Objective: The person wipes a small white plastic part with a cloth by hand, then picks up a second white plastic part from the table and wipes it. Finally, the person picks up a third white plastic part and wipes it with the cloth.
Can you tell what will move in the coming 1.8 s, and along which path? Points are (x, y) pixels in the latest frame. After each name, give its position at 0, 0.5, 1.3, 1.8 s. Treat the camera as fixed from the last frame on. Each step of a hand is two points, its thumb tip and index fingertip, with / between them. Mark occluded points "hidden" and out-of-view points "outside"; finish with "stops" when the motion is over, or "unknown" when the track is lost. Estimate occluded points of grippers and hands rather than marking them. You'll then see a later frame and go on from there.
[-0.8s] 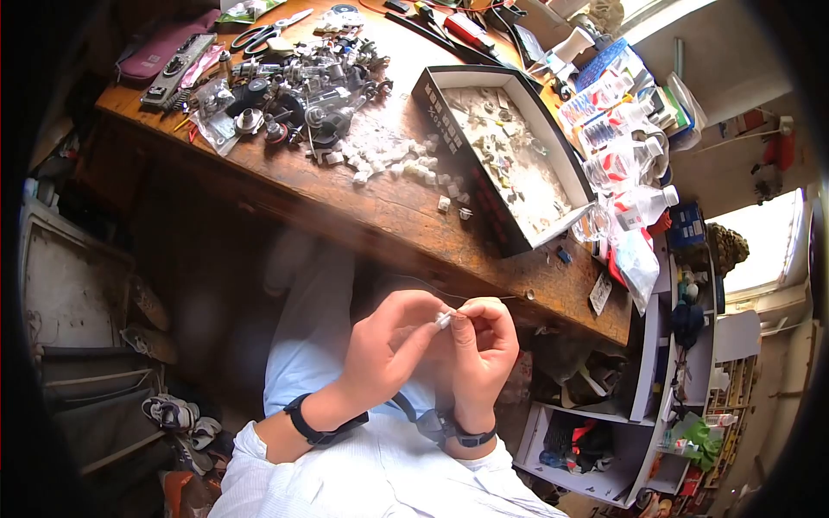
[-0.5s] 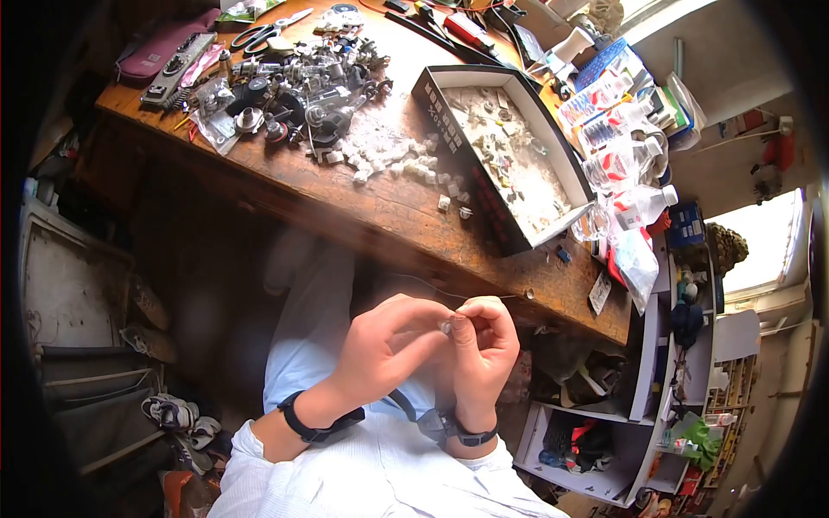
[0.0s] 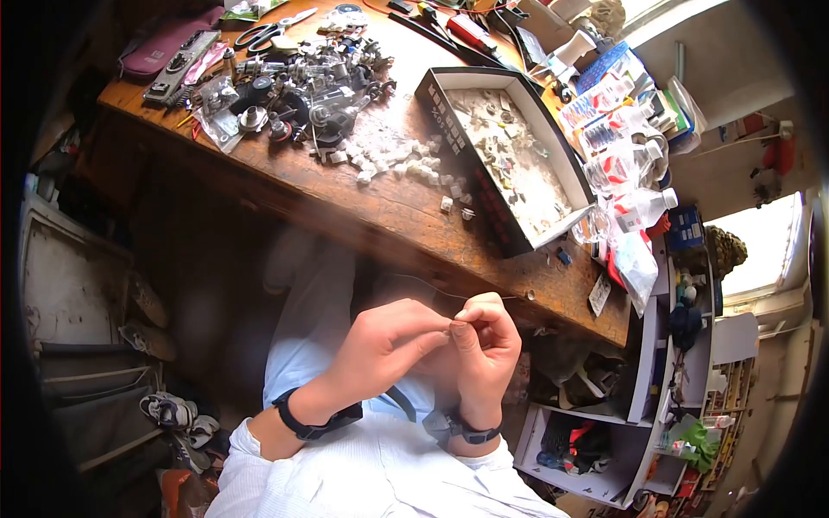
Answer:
small white plastic part: (447, 330) (445, 333) (396, 230) (413, 171)
small brownish cloth: (456, 325) (456, 322) (467, 343) (476, 348)
left hand: (441, 341)/(448, 329) (437, 342)/(441, 326) (386, 241)/(388, 222) (406, 187)/(417, 160)
right hand: (452, 322)/(459, 316) (454, 319)/(461, 315) (478, 316)/(482, 320) (482, 324)/(487, 324)

